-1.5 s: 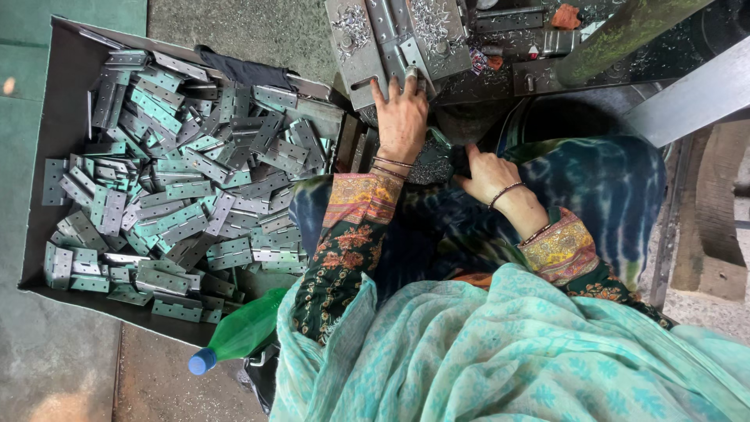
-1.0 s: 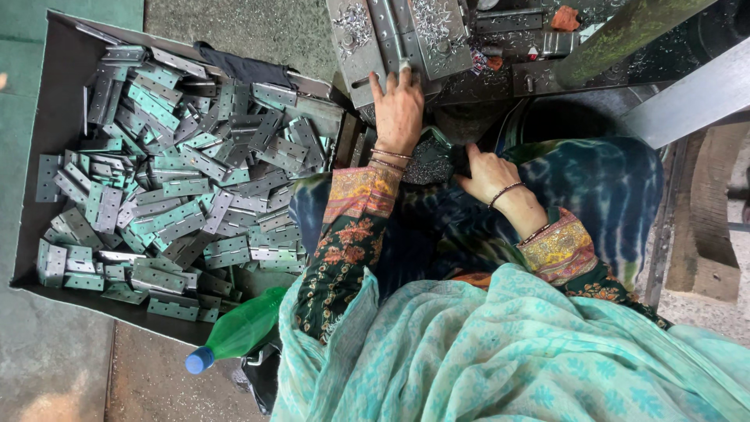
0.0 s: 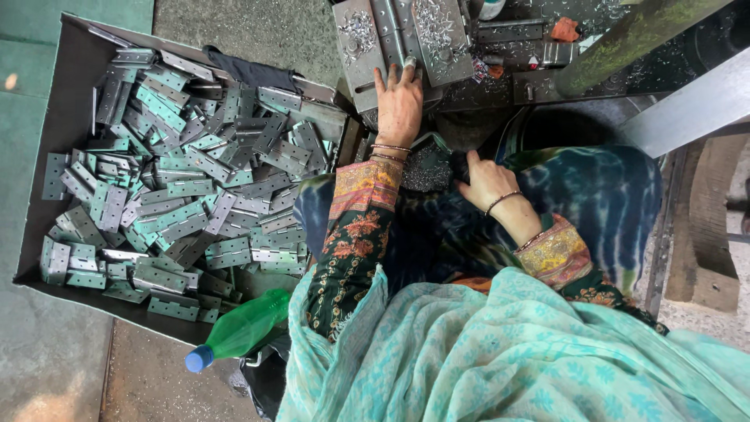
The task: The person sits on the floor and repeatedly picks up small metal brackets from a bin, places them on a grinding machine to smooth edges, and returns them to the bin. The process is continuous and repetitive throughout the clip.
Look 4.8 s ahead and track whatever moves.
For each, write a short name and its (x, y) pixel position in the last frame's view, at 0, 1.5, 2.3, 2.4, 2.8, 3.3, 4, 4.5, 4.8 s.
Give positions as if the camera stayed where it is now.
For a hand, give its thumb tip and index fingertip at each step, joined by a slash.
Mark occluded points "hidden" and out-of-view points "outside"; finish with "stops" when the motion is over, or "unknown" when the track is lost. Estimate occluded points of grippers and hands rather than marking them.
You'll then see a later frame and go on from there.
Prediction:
bent metal lever with dark grip: (454, 157) (455, 165) (457, 158) (456, 159) (451, 154) (455, 150) (444, 143) (448, 135) (458, 156)
steel hinge with holes: (401, 42) (395, 27) (397, 9) (396, 6) (401, 54) (412, 66) (421, 75) (410, 58) (406, 54)
left hand: (416, 85)/(416, 79) (393, 67)/(389, 46) (394, 58)/(393, 36) (398, 51)/(391, 31) (402, 99)/(398, 89) (408, 95)/(408, 81) (390, 78)/(373, 53) (413, 88)/(405, 91) (410, 76)/(402, 77)
right hand: (461, 186)/(475, 159) (453, 185)/(468, 160) (454, 182)/(470, 160) (455, 179)/(472, 154) (453, 179)/(469, 155) (457, 177)/(474, 148) (454, 91)/(450, 77) (458, 156)/(458, 123) (470, 188)/(478, 148)

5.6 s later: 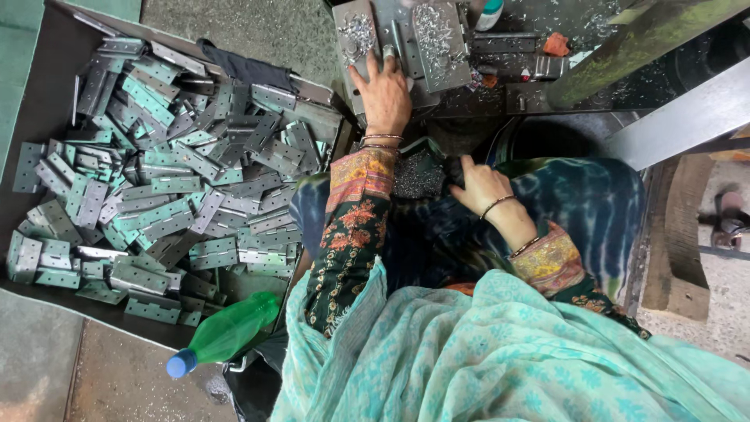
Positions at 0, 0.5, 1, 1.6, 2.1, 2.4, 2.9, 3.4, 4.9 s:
bent metal lever with dark grip: (446, 163) (447, 163) (448, 155) (442, 153) (450, 156) (453, 163) (446, 156) (444, 151) (438, 145)
steel hinge with holes: (401, 49) (399, 37) (391, 13) (383, 8) (401, 17) (405, 7) (393, 4) stops
left hand: (401, 75)/(396, 78) (397, 73)/(391, 64) (390, 61)/(374, 43) (375, 59)/(363, 36) (400, 63)/(390, 50) (402, 58)/(393, 47) (379, 63)/(362, 43) (254, 208)/(237, 201) (285, 113)/(268, 92)
right hand: (455, 191)/(469, 162) (454, 192)/(466, 160) (449, 176)/(460, 155) (447, 179)/(458, 161) (452, 183)/(467, 151) (453, 183)/(469, 155) (449, 182)/(464, 153) (445, 178)/(465, 155) (442, 173)/(459, 149)

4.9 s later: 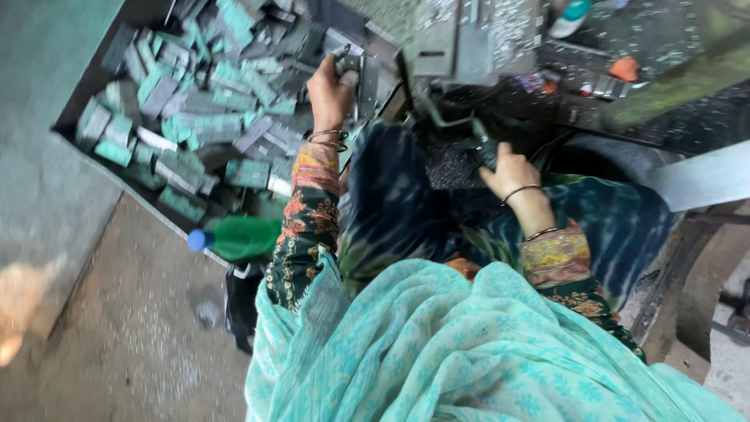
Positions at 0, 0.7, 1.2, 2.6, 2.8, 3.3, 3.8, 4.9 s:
steel hinge with holes: (347, 64) (467, 35) (465, 34) (467, 37) (469, 39) (464, 38) (458, 41) (474, 44)
left hand: (353, 76)/(344, 53) (464, 85)/(473, 61) (466, 88)/(468, 55) (474, 87)/(473, 65) (467, 88)/(472, 62) (462, 68)/(453, 39) (451, 71)/(445, 54) (453, 90)/(444, 64)
right hand: (483, 170)/(505, 151) (479, 161)/(498, 141) (478, 162)/(497, 138) (478, 164)/(497, 141) (478, 163)/(498, 140) (478, 163)/(499, 138) (481, 162)/(500, 137) (467, 73)/(484, 52)

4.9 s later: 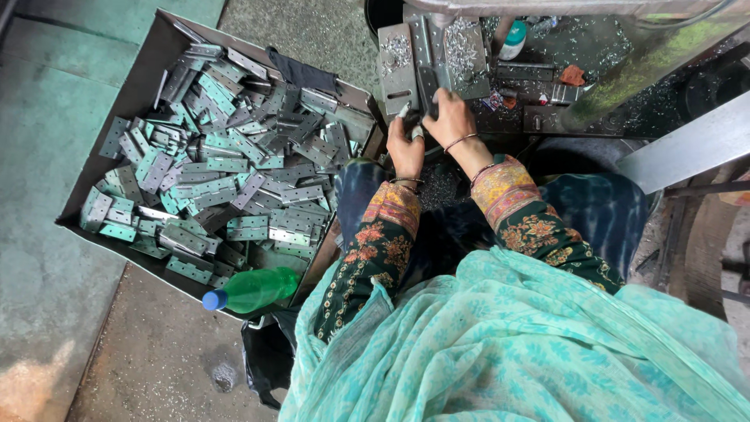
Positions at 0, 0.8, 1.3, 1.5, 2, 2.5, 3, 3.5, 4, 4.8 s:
bent metal lever with dark grip: hidden (449, 130) (462, 168) (462, 176) (466, 179) (462, 179) (461, 168) (465, 177) (463, 161) (463, 159)
steel hinge with holes: (427, 89) (428, 78) (428, 63) (430, 67) (430, 58) (426, 52) (422, 41) (427, 34) (430, 73) (434, 89)
left hand: (416, 130)/(404, 109) (433, 109)/(425, 93) (427, 101)/(421, 95) (430, 101)/(426, 92) (431, 93)/(427, 88) (425, 71)/(420, 71) (426, 80)/(419, 67) (425, 73)/(423, 66) (428, 106)/(425, 100) (423, 98)/(423, 87)
right hand: (426, 114)/(437, 95) (450, 135)/(455, 117) (462, 191)/(471, 160) (465, 197)/(475, 166) (461, 199)/(472, 169) (460, 200)/(471, 169) (466, 196)/(476, 162) (463, 196)/(476, 168) (467, 184)/(479, 153) (461, 140)/(475, 117)

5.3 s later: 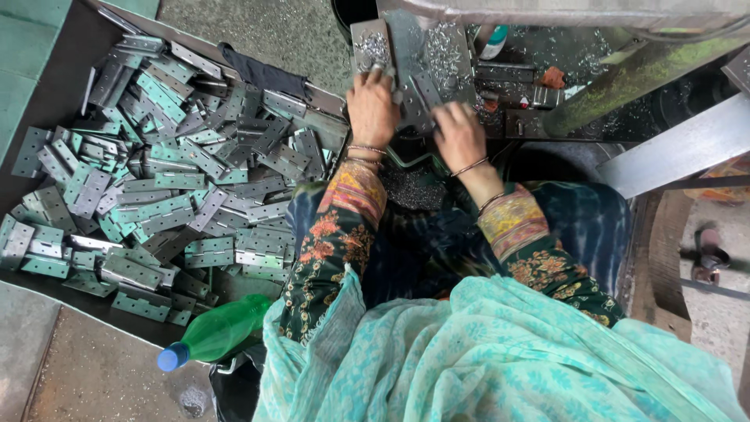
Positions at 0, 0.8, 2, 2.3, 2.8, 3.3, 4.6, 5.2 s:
bent metal lever with dark grip: (443, 171) (447, 187) (449, 184) (449, 188) (450, 177) (451, 184) (435, 172) (438, 173)
steel hinge with holes: (421, 101) (409, 78) (405, 59) (404, 47) (406, 43) (409, 34) hidden hidden
left hand: (393, 97)/(389, 73) (416, 110)/(404, 97) (404, 94)/(399, 86) (405, 80)/(399, 72) (409, 91)/(402, 79) (416, 81)/(404, 70) (282, 209)/(279, 194) (282, 205)/(283, 191)
right hand: (438, 134)/(436, 112) (448, 211)/(460, 177) (454, 211)/(466, 176) (447, 207)/(462, 178) (455, 205)/(467, 171) (451, 204)/(465, 177) (438, 201)/(452, 169) (440, 201)/(453, 171)

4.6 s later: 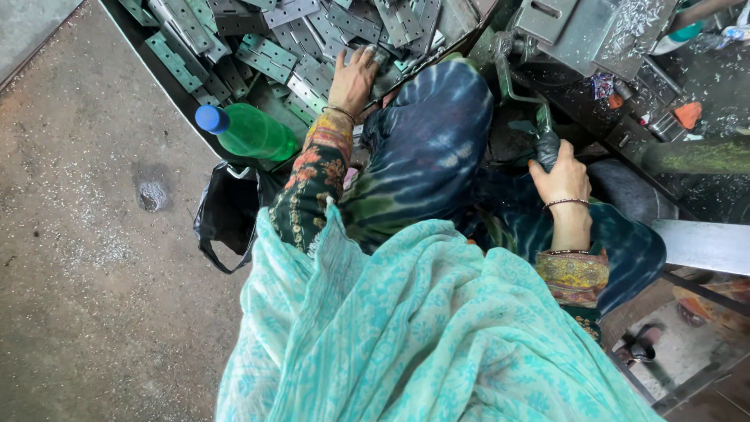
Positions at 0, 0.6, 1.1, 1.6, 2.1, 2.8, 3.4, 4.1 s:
bent metal lever with dark grip: (546, 135) (546, 137) (547, 139) (548, 137) (545, 139) (528, 153) stops
steel hinge with holes: (375, 59) (380, 65) (374, 55) (600, 15) (580, 20) (597, 6) outside outside
left hand: (368, 79)/(375, 62) (372, 75)/(382, 61) (374, 71)/(387, 58) (561, 34)/(593, 19) (549, 67)/(569, 53) (575, 53)/(583, 42) (568, 34)/(562, 30) (575, 19)/(567, 12)
right hand: (530, 163)/(563, 141) (531, 165)/(560, 144) (531, 166)/(563, 146) (534, 164)/(566, 141) (532, 163)/(565, 140) (516, 170)/(543, 154) stops

